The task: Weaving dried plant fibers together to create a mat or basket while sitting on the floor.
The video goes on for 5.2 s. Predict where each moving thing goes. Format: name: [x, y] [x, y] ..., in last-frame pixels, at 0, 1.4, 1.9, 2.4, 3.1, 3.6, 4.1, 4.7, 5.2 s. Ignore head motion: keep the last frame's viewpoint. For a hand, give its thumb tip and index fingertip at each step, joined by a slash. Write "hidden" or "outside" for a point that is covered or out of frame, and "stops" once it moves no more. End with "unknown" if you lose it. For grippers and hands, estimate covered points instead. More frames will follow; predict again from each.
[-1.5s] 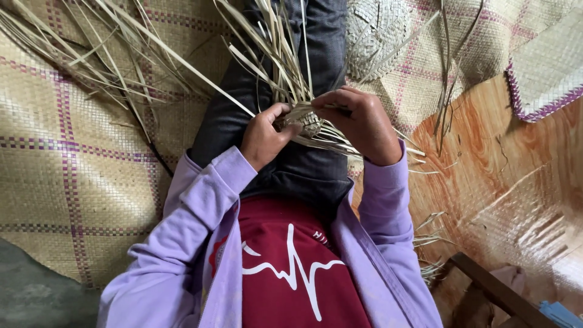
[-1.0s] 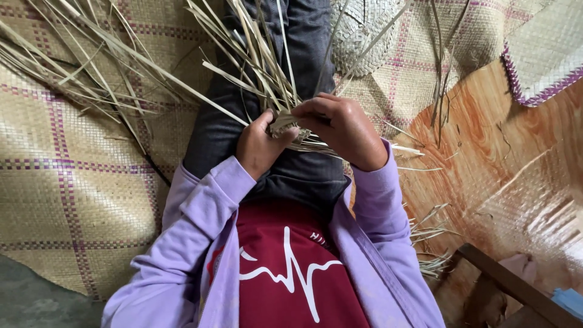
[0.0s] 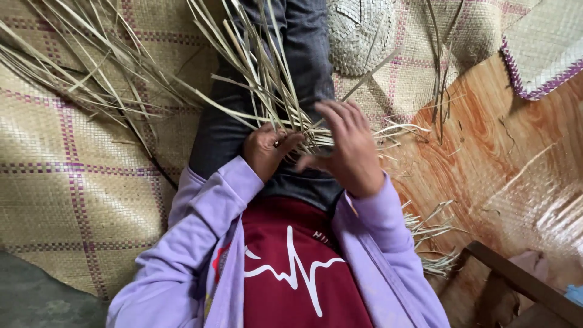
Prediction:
partly woven piece with long loose fiber ends: [299, 133] [319, 142] stops
long pale dried fiber strip: hidden hidden [9, 36] outside [366, 94] [368, 101] [390, 96] [376, 131] [372, 120]
left hand: [304, 138]/[297, 137] [39, 60]/[42, 59] [26, 35]/[32, 45] outside/[0, 89] [222, 93]/[256, 87] [204, 66]/[218, 86] [347, 51]/[363, 53] [369, 96]/[380, 112] [308, 87]/[308, 96]

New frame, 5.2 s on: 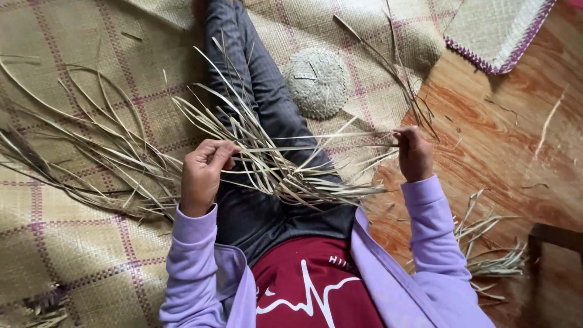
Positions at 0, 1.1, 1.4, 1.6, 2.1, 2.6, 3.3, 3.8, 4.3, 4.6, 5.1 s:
partly woven piece with long loose fiber ends: [281, 178] [281, 178] [281, 178] [281, 178] [293, 182] [284, 188] stops
long pale dried fiber strip: [317, 142] [303, 167] [317, 172] [315, 179] [235, 194] [237, 202] [237, 210] [236, 212] hidden hidden hidden
left hand: [231, 144]/[237, 150] [302, 173]/[303, 161] [308, 175]/[310, 170] [312, 190]/[311, 177] [169, 207]/[164, 198] [187, 211]/[199, 222] [268, 193]/[273, 192] [272, 195]/[274, 197] [271, 196]/[275, 194] [271, 196]/[276, 194] [273, 197]/[281, 194]
right hand: [395, 132]/[394, 131] [305, 172]/[304, 172] [307, 178]/[306, 176] [304, 183]/[304, 181] [305, 173]/[308, 171] [287, 181]/[289, 179] [283, 185]/[284, 182] [383, 105]/[391, 107] [289, 184]/[288, 183] [283, 187]/[275, 184] [275, 197]/[277, 194]

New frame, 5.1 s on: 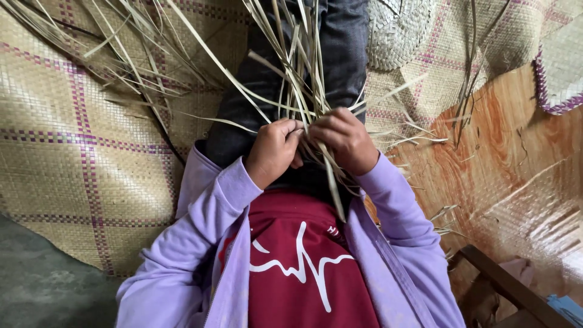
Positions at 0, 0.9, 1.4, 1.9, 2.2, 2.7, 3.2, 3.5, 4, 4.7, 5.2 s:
partly woven piece with long loose fiber ends: [308, 128] [310, 123] [312, 128] [314, 130] [315, 130] [317, 133] [314, 129] [314, 126] [319, 137] [320, 131] [322, 129]
left hand: [298, 130]/[306, 130] [301, 127]/[303, 129] [302, 129]/[298, 135] [309, 134]/[310, 134] [305, 133]/[308, 136] [309, 134]/[304, 138] [316, 134]/[310, 139] [321, 131]/[305, 134] [319, 128]/[308, 138] [324, 128]/[309, 138] [321, 123]/[315, 126]
right hand: [309, 136]/[308, 131] [309, 121]/[314, 113] [318, 149]/[314, 145] [316, 120]/[319, 104] [321, 146]/[318, 145] [329, 159]/[324, 156] [316, 121]/[321, 125] [317, 135]/[325, 138] [373, 152]/[363, 164] [316, 143]/[321, 145] [356, 186]/[359, 184]

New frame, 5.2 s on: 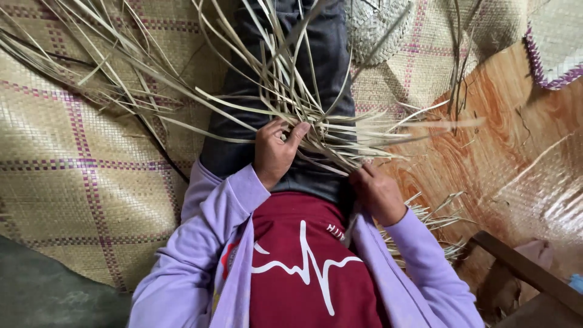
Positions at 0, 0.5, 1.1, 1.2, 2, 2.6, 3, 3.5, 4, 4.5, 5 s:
partly woven piece with long loose fiber ends: [312, 129] [314, 128] [310, 128] [310, 128] [303, 129] [304, 122] [309, 115] [312, 129] [320, 126] stops
thin dried fiber strip: hidden hidden hidden hidden hidden hidden hidden hidden hidden [114, 47] [73, 39]
left hand: [307, 124]/[302, 128] [316, 129]/[305, 127] [316, 133]/[305, 125] [318, 132]/[306, 121] outside [318, 128]/[286, 106] [317, 31]/[295, 0] [232, 2]/outside [182, 99]/[182, 95] [135, 50]/[137, 59] [113, 57]/[109, 56]
right hand: [353, 182]/[356, 180] [398, 175]/[390, 186] [300, 159]/[306, 150] [298, 159]/[306, 151] [302, 154]/[307, 145] [299, 140]/[305, 140] [299, 147]/[306, 138] [315, 164]/[313, 152] [257, 204]/[252, 197] [270, 190]/[272, 188] [265, 189]/[268, 187]

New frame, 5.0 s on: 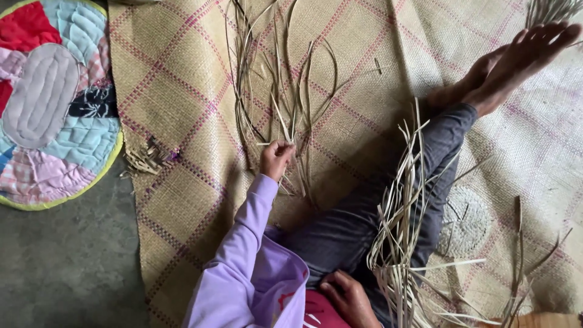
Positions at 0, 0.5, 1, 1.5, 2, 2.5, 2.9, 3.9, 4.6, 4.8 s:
thin dried fiber strip: [285, 132] [396, 232] [416, 252] [410, 245] [416, 269] hidden hidden hidden hidden hidden
left hand: [294, 150]/[292, 148] [379, 220]/[385, 220] [395, 238]/[400, 237] [374, 219]/[386, 205] [335, 225]/[343, 228] [304, 156]/[301, 154] [336, 145]/[334, 135] [274, 128]/[272, 135] [276, 94]/[274, 97] [267, 91]/[265, 86]
right hand: [322, 288]/[324, 289] [396, 281]/[393, 267] [440, 267]/[436, 268] [448, 273]/[446, 276] [510, 316]/[522, 325] [473, 313]/[480, 308] [329, 291]/[322, 282] [319, 264]/[315, 262] [320, 267]/[315, 266] [322, 269]/[317, 268]

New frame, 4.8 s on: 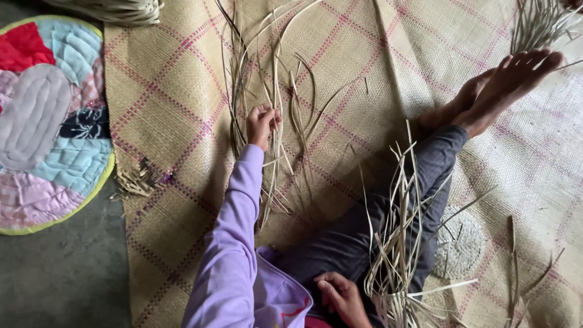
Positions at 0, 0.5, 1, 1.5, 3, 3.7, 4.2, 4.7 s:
long tan dried fiber strip: [271, 108] [239, 118] outside [459, 313] hidden hidden [441, 266] [471, 288]
left hand: [273, 110]/[271, 106] [214, 75]/[218, 63] [421, 315]/[426, 313] outside [342, 76]/[334, 70] [303, 163]/[291, 149] [459, 310]/[474, 305] [445, 226]/[446, 229]
right hand: [322, 285]/[317, 283] [319, 286]/[314, 285] [408, 310]/[423, 303] [490, 312]/[490, 311] unknown

